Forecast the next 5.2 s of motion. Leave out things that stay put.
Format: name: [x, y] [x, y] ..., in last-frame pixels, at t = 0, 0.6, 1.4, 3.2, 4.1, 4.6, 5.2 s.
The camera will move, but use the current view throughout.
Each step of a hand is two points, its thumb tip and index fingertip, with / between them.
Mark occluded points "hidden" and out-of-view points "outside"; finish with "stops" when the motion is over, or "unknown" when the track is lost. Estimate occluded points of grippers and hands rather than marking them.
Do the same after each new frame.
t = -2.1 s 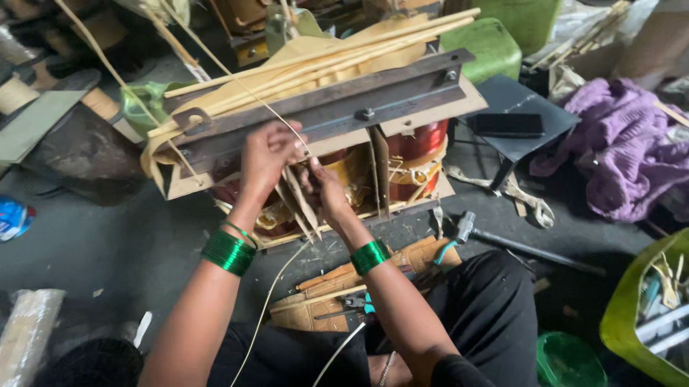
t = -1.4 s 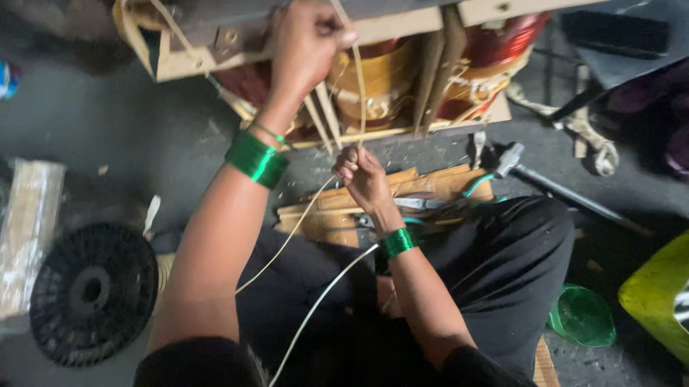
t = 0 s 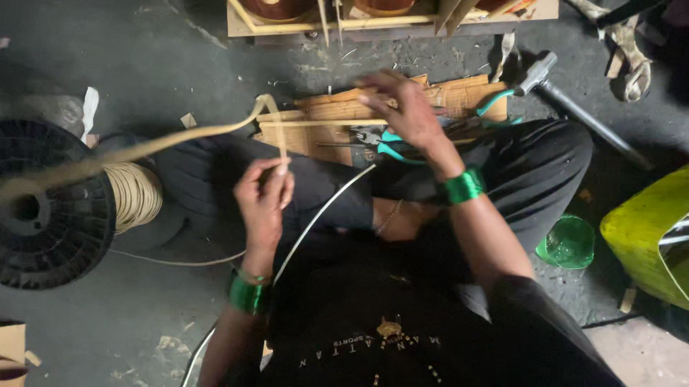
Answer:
tan paper-covered wire: [280, 145] [238, 150] [256, 152] [298, 155] [421, 168] [419, 195] [490, 234]
teal-handled cutting pliers: [385, 142] [387, 135] [332, 144] [396, 166] stops
left hand: [283, 168]/[286, 163] [245, 164]/[242, 157] [252, 160]/[259, 124] [198, 119]/[203, 106] [422, 174]/[427, 159] [426, 198]/[439, 180] [458, 255]/[446, 240]
right hand: [366, 103]/[364, 88] [394, 150]/[403, 124] [317, 171]/[309, 152] [314, 195]/[302, 180] [405, 200]/[400, 190] [402, 209]/[399, 194] [555, 207]/[546, 201]

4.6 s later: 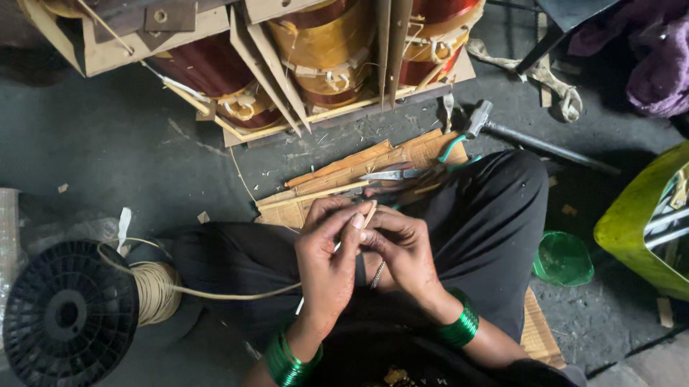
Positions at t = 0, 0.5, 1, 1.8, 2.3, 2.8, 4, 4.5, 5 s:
tan paper-covered wire: [364, 220] [433, 242] [370, 293] [403, 309] [347, 351] [367, 323] [312, 341] [403, 283] [383, 295]
teal-handled cutting pliers: [383, 213] [383, 213] [383, 213] [369, 230] [359, 189] [322, 286] [362, 214] stops
steel knife: [390, 174] [390, 174] [390, 174] [390, 174] [390, 174] [390, 174] [405, 172] [416, 163] [470, 198]
left hand: [362, 220]/[367, 203] [405, 263]/[391, 252] [325, 290]/[320, 286] [352, 317]/[352, 309] [346, 312]/[336, 312] [352, 322]/[338, 322] outside [398, 281]/[392, 270] [400, 264]/[408, 262]
right hand: [359, 237]/[354, 225] [484, 207]/[476, 204] unknown

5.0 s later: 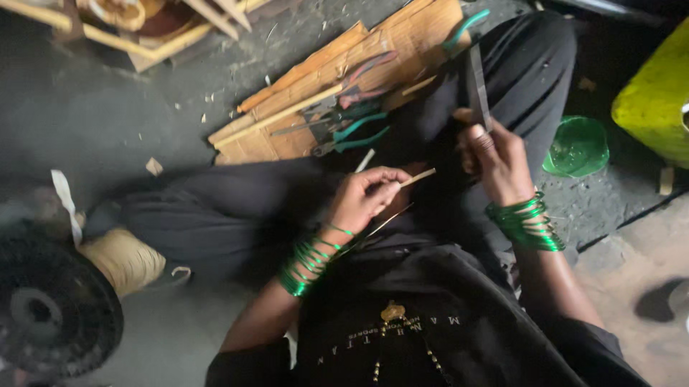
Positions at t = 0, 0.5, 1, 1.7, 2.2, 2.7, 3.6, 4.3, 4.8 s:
tan paper-covered wire: [382, 224] [350, 217] [339, 216] [331, 209] [331, 201] [295, 234] [331, 273] [323, 269] [329, 257]
steel knife: [479, 95] [402, 96] [359, 94] [322, 121] [347, 97] [405, 17] stops
yellow insulating sleeve tube: [278, 117] [278, 117] [278, 117] [278, 117] [278, 117] [278, 117] outside outside outside
left hand: [397, 187]/[406, 183] [359, 142]/[371, 113] [332, 139]/[344, 107] [317, 137]/[328, 99] [316, 133]/[327, 98] [278, 171]/[295, 141] [330, 157]/[343, 132] [337, 146]/[349, 122] [331, 139]/[326, 132]
right hand: [470, 126]/[458, 115] [411, 117]/[416, 115] [394, 114]/[396, 96] [376, 109]/[372, 98] [373, 91]/[377, 72] [306, 114]/[301, 100] [401, 6]/outside [402, 14]/[378, 4] [355, 81]/[347, 56]

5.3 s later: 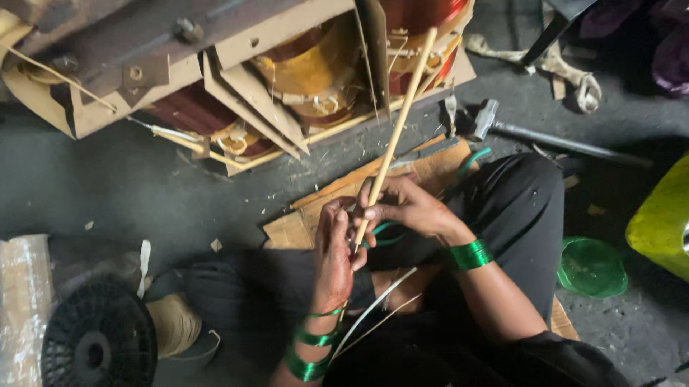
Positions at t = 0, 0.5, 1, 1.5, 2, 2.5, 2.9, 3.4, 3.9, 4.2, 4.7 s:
tan paper-covered wire: [344, 306] [343, 257] [340, 244] [338, 252] [335, 256] [327, 263] [312, 271] [308, 275] [304, 271] [269, 269] [327, 202]
yellow insulating sleeve tube: [396, 134] [415, 122] [419, 136] [398, 144] [396, 145] [378, 154] [371, 166] [361, 173] [360, 180] [346, 210] [303, 245]
left hand: [344, 215]/[354, 205] [341, 276]/[358, 253] [337, 259]/[345, 242] [334, 261]/[338, 246] [331, 267]/[339, 247] [329, 266]/[318, 233] [317, 273]/[319, 245] [310, 271]/[311, 248] [302, 269]/[297, 251] [272, 271]/[270, 257] [313, 168]/[340, 148]
right hand: [367, 212]/[363, 204] [371, 197]/[370, 193] [375, 190]/[374, 184] [364, 202]/[362, 195] [358, 207]/[356, 200] [341, 231]/[339, 225] [330, 237]/[329, 233] [322, 246]/[320, 245] [318, 247]/[316, 245] [337, 235]/[341, 224] [341, 207]/[342, 195]

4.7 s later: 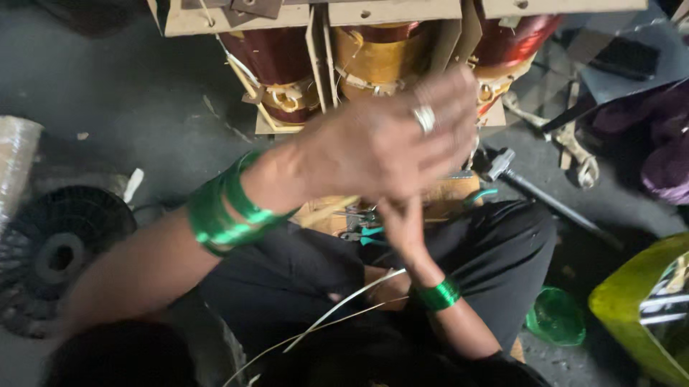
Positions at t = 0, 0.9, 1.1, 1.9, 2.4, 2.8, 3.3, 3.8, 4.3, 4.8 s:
tan paper-covered wire: [358, 182] [497, 102] [509, 101] [505, 109] [501, 110] [505, 109] [518, 121] [512, 125] [519, 114] [528, 121]
yellow insulating sleeve tube: [334, 209] [392, 122] [394, 123] [392, 127] [391, 127] [391, 127] [394, 137] [402, 171] [417, 165] [427, 170]
left hand: [411, 126]/[445, 114] [329, 130]/[327, 119] [328, 132]/[326, 123] [325, 134]/[322, 126] [326, 133]/[323, 125] [325, 134]/[322, 126] [293, 136]/[286, 123] [371, 181]/[363, 197] [377, 183]/[377, 195] [378, 193]/[389, 202]
right hand: [370, 191]/[372, 181] [403, 115]/[396, 120] [392, 124]/[392, 119] [378, 131]/[387, 123] [379, 132]/[388, 124] [376, 130]/[385, 122] [375, 137]/[385, 128] [378, 184]/[387, 175] [382, 183]/[391, 173] [407, 181]/[415, 171]

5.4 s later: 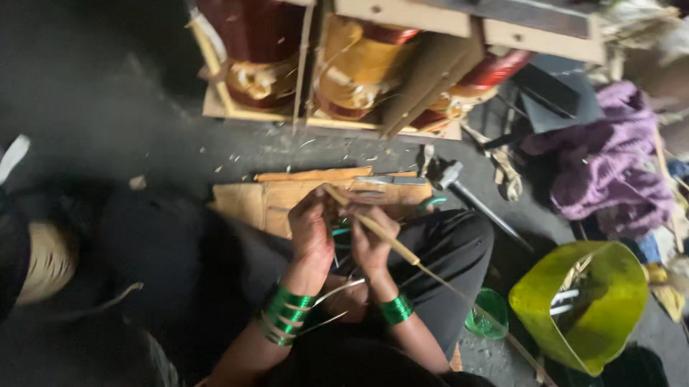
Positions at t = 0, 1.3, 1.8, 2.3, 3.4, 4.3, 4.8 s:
tan paper-covered wire: [447, 285] [237, 307] [257, 283] [276, 279] [301, 272] [303, 267] [304, 285]
steel knife: [390, 180] [390, 180] [347, 205] [286, 242] [313, 235] [289, 242] [360, 194]
yellow insulating sleeve tube: [371, 226] [298, 217] [301, 187] [312, 172] [335, 168] [347, 179] [351, 196]
left hand: [322, 193]/[329, 195] [223, 333]/[236, 304] [252, 293]/[264, 265] [274, 267]/[287, 239] [299, 261]/[308, 234] [305, 257]/[314, 229] [313, 260]/[323, 252]
right hand: [351, 211]/[349, 211] [365, 200]/[366, 191] [391, 193]/[390, 184] [311, 255]/[320, 250] [323, 252]/[329, 244] [324, 260]/[325, 250] [338, 217]/[333, 208]

